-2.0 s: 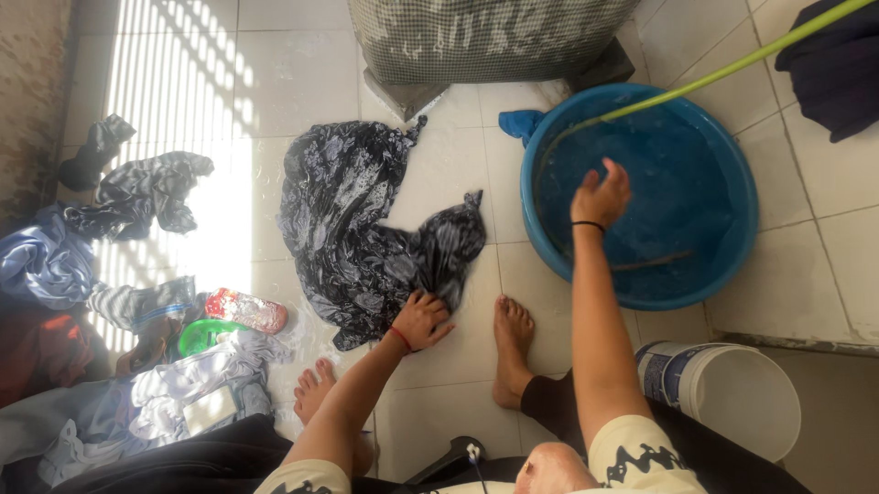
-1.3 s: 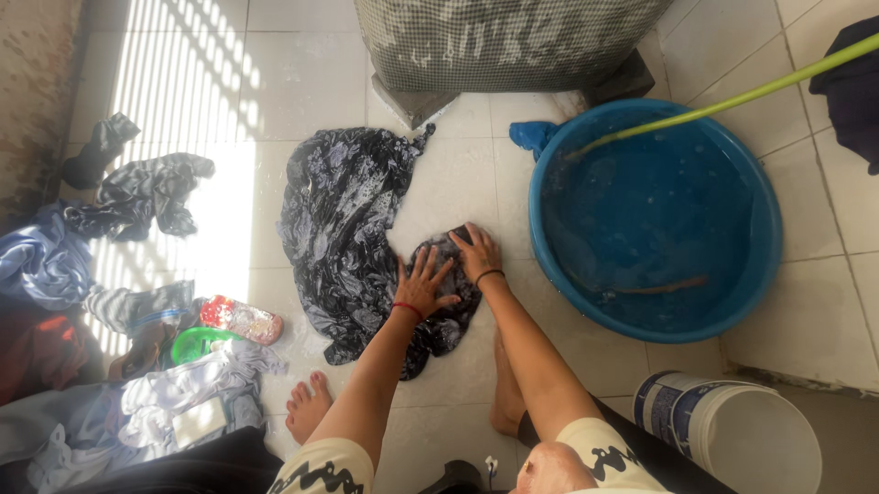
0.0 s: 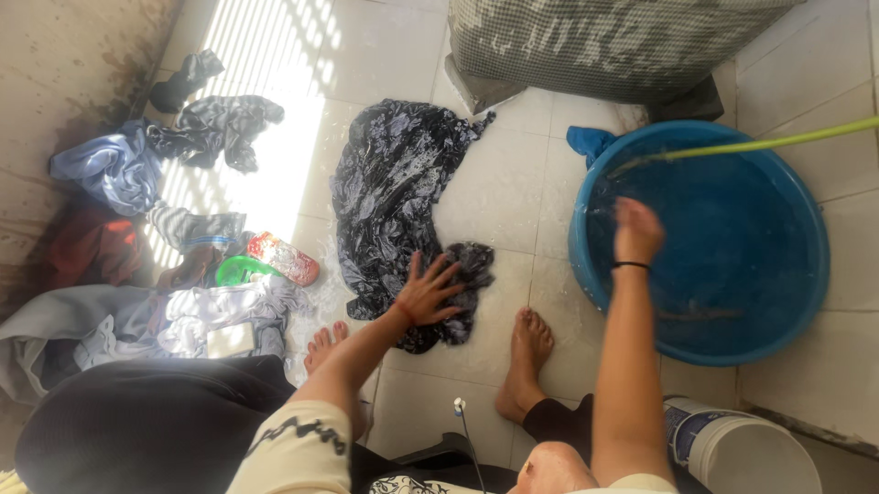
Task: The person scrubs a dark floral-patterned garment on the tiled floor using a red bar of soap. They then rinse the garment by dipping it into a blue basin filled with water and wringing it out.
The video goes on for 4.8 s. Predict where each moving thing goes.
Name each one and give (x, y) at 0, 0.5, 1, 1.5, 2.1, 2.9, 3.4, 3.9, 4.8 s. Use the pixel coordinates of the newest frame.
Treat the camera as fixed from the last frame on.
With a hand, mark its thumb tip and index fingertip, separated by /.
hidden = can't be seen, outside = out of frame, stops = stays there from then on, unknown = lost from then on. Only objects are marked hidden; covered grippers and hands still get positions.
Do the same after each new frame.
dark floral garment: (398, 217) (422, 215) (438, 228) (461, 246) (449, 245) (440, 258) (435, 278) (440, 298) (443, 249)
left hand: (457, 309)/(459, 284) (512, 293)/(501, 284) (457, 311)/(460, 272) (461, 286)/(459, 256) (479, 262)/(464, 245) (455, 297)/(445, 298) (380, 226)/(361, 215) (410, 253)/(405, 243) (439, 265)/(429, 238)
right hand: (623, 209)/(624, 210) (582, 226)/(558, 228) (657, 239)/(648, 239) (624, 207)/(628, 208) (493, 209)/(489, 208) (457, 287)/(466, 301) (462, 250)/(471, 248) (455, 237)/(464, 216) (639, 208)/(626, 206)

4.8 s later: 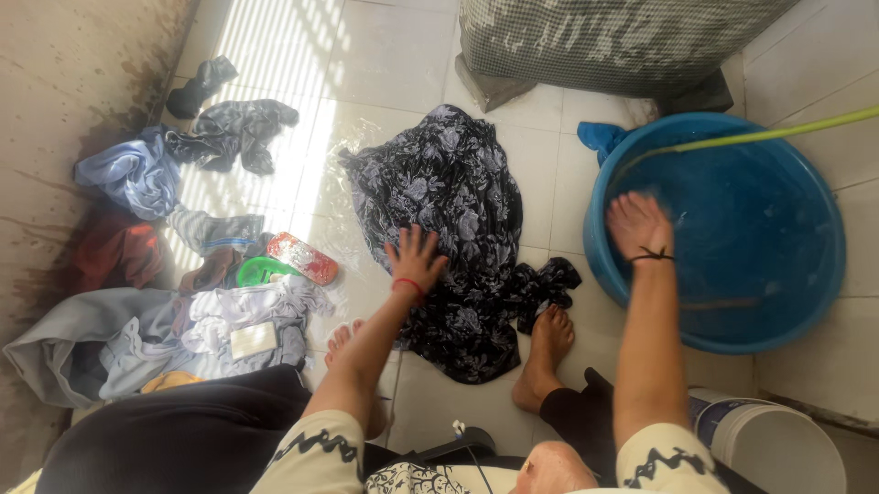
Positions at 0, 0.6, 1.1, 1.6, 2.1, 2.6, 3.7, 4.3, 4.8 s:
dark floral garment: (450, 244) (447, 255) (452, 253) (452, 279) (449, 260) (451, 304) (457, 297) (451, 307) (441, 330)
left hand: (447, 261)/(436, 234) (418, 277)/(410, 245) (466, 244)/(460, 227) (447, 313)/(441, 311) (435, 259)/(428, 237) (446, 308)/(441, 291) (453, 245)/(456, 250) (426, 263)/(417, 248) (448, 325)/(441, 308)
right hand: (648, 197)/(634, 195) (679, 231)/(695, 233) (472, 207)/(471, 207) (459, 302)/(465, 297) (457, 251)/(465, 229) (451, 306)/(455, 293) (464, 240)/(466, 237) (483, 264)/(493, 254) (440, 328)/(454, 294)

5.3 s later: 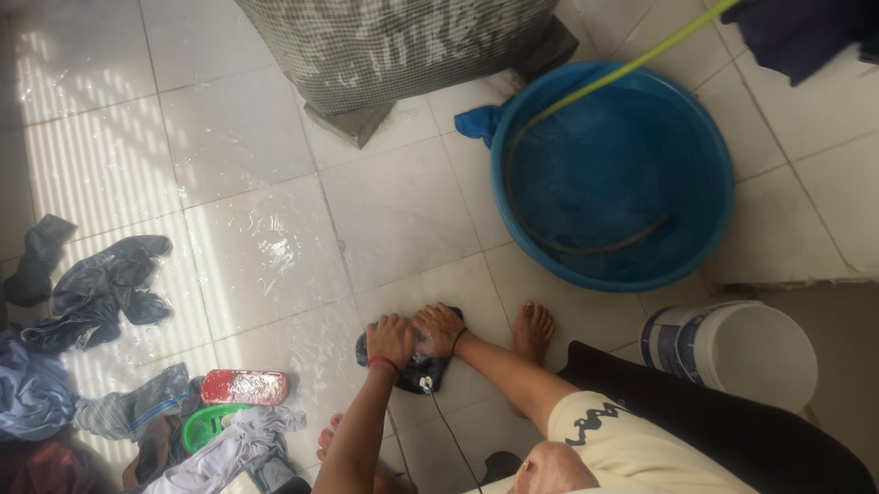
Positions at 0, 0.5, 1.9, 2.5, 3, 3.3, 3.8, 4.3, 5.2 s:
dark floral garment: (412, 351) (453, 289) (575, 209) (592, 197) (590, 200) (585, 196) (588, 196) (604, 196) (595, 203)
left hand: (410, 330)/(405, 328) (456, 263)/(429, 250) (533, 241)/(532, 232) (557, 190)/(550, 184) (522, 183)/(525, 184) (536, 178)/(535, 178) (548, 190)/(550, 181) (561, 188)/(552, 174) (533, 230)/(558, 180)
right hand: (415, 349)/(415, 321) (445, 284)/(459, 258) (590, 249)/(580, 234) (619, 217)/(621, 213) (614, 232)/(616, 228) (606, 222)/(607, 225) (644, 199)/(633, 206) (679, 219)/(691, 202) (654, 235)/(642, 213)

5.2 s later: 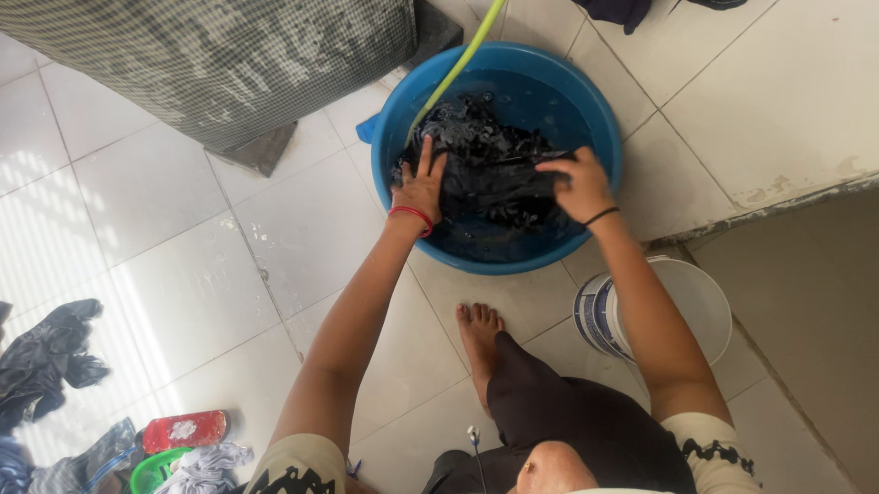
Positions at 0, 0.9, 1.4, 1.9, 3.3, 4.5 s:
dark floral garment: (489, 170) (487, 181) (472, 204) (482, 204) (479, 185) (477, 185)
left hand: (433, 212)/(445, 155) (439, 206)/(451, 184) (394, 178)/(387, 139) (419, 149)/(387, 114) (425, 214)/(442, 174) (444, 218)/(458, 190)
right hand: (558, 188)/(541, 168) (525, 186)/(529, 185) (543, 168)/(530, 155) (518, 185)/(514, 167) (540, 224)/(517, 174) (512, 212)/(487, 195)

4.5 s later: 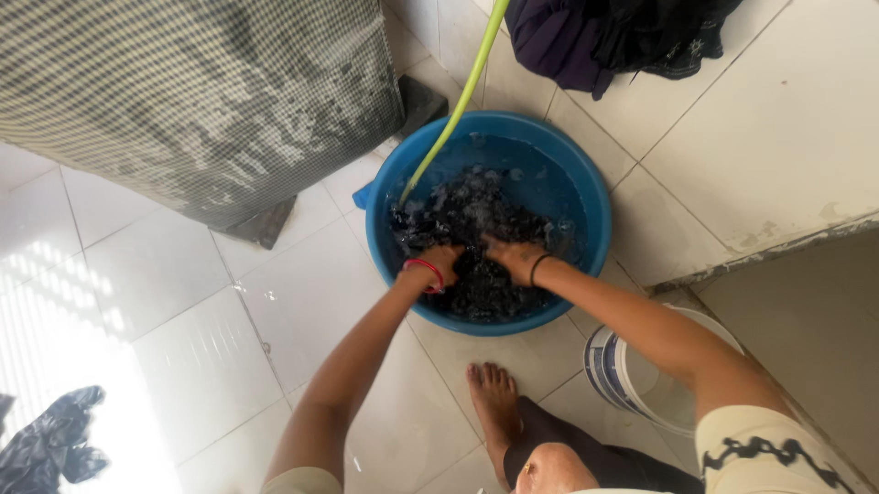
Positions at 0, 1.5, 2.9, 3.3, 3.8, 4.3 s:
dark floral garment: (478, 240) (488, 247) (476, 254) (458, 283) (434, 271) (417, 184)
left hand: (448, 274)/(460, 245) (458, 247)/(484, 196) (456, 206)/(461, 199) (421, 209)/(414, 197) (470, 283)/(397, 247) (402, 184)/(410, 179)
right hand: (515, 265)/(489, 249) (518, 239)/(505, 198) (457, 228)/(453, 204) (423, 210)/(420, 199) (397, 153)/(394, 135) unknown

